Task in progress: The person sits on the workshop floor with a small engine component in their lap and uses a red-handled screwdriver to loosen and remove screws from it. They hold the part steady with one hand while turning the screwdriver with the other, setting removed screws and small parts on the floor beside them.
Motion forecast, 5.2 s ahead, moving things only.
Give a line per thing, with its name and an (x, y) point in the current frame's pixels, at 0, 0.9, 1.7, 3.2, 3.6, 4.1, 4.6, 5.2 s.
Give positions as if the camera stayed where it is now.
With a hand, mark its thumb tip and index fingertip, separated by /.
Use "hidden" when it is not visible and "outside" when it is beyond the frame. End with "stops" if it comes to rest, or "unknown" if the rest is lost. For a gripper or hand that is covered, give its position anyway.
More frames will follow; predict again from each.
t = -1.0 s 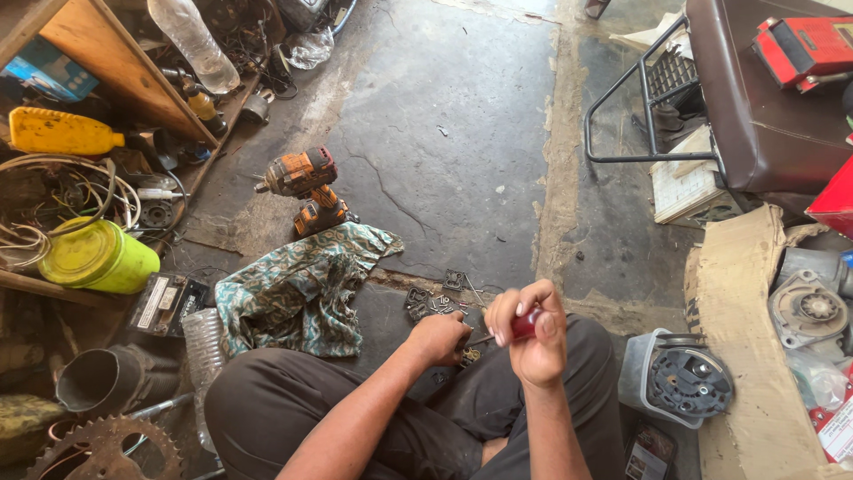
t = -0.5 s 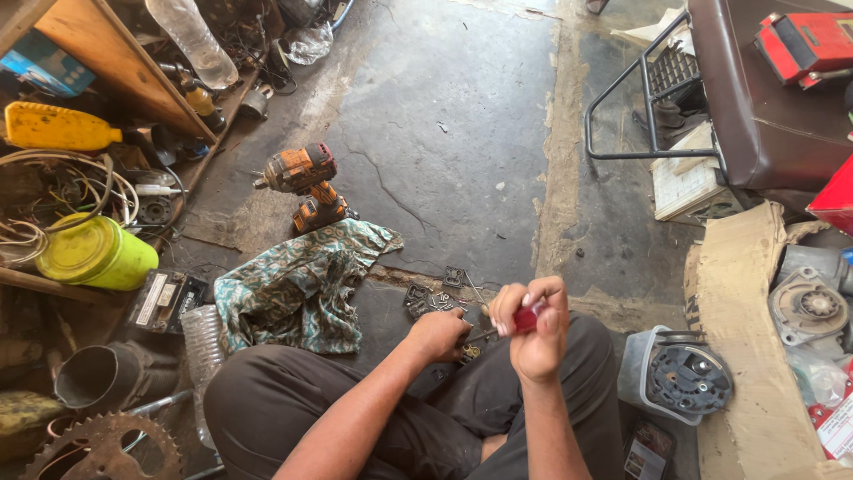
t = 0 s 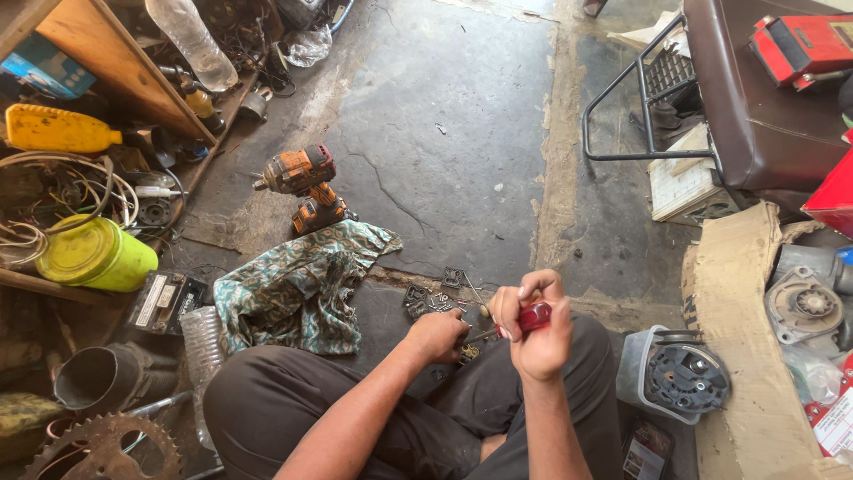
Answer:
red-handled screwdriver: (524, 320) (499, 320) (522, 326) (497, 304) (492, 302) (514, 303) (512, 304) (506, 313)
right hand: (559, 299)/(526, 299) (542, 293)/(505, 305) (565, 299)/(524, 299) (529, 267)/(496, 282) (533, 273)/(489, 285) (565, 273)/(513, 282) (560, 272)/(507, 278) (554, 289)/(528, 277)

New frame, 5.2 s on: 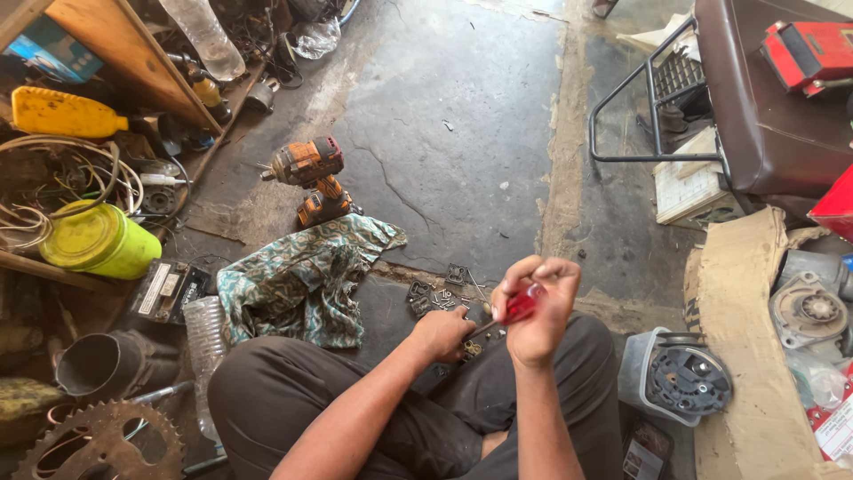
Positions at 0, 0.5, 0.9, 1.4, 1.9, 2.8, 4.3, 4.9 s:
red-handled screwdriver: (512, 311) (552, 322) (575, 346) (521, 332) (513, 327) (491, 301) (477, 302) (496, 293)
left hand: (457, 350)/(467, 334) (471, 334)/(461, 328) (452, 319)/(455, 302) (438, 336)/(450, 322) (439, 335)/(453, 322) (447, 332)/(450, 326) (444, 356)/(442, 331) (446, 351)/(446, 322)
right hand: (560, 288)/(534, 275) (627, 302)/(566, 300) (694, 351)/(619, 339) (595, 325)/(554, 322) (576, 310)/(543, 315) (468, 283)/(489, 263) (501, 274)/(492, 284) (511, 258)/(484, 292)

